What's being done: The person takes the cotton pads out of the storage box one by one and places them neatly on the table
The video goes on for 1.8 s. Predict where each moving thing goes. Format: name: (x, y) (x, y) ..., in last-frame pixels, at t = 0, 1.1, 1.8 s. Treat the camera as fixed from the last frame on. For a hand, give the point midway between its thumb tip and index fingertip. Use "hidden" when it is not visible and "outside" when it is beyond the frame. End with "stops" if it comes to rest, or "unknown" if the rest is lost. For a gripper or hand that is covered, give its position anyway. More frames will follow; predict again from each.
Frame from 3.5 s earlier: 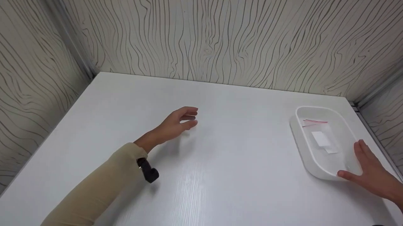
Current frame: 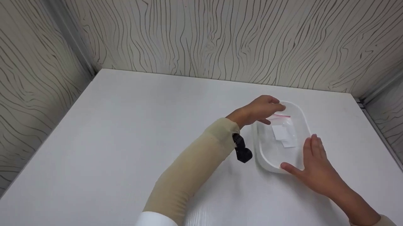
left hand: (286, 111) (291, 126) (290, 128)

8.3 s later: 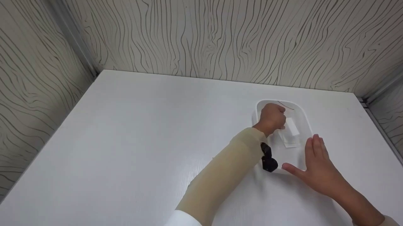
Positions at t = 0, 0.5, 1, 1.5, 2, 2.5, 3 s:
cotton pad in clear zip bag: hidden (290, 121) (289, 118) (286, 116) (279, 112) (269, 110) (256, 107)

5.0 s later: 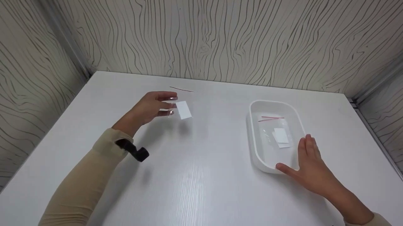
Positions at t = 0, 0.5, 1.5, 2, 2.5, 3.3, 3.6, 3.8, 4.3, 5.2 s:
cotton pad in clear zip bag: (181, 109) (167, 111) (146, 118) (137, 121) (134, 122) (132, 122) stops
left hand: (181, 106) (167, 110) (145, 116) (137, 119) (133, 122) (131, 124) (133, 123) (133, 123) (132, 121) (136, 109)

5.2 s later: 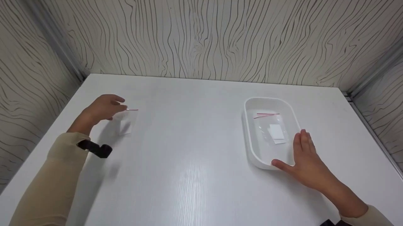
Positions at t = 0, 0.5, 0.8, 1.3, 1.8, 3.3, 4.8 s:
left hand: (131, 110) (137, 106) (140, 104) (146, 104) (152, 103) (176, 101) (220, 98)

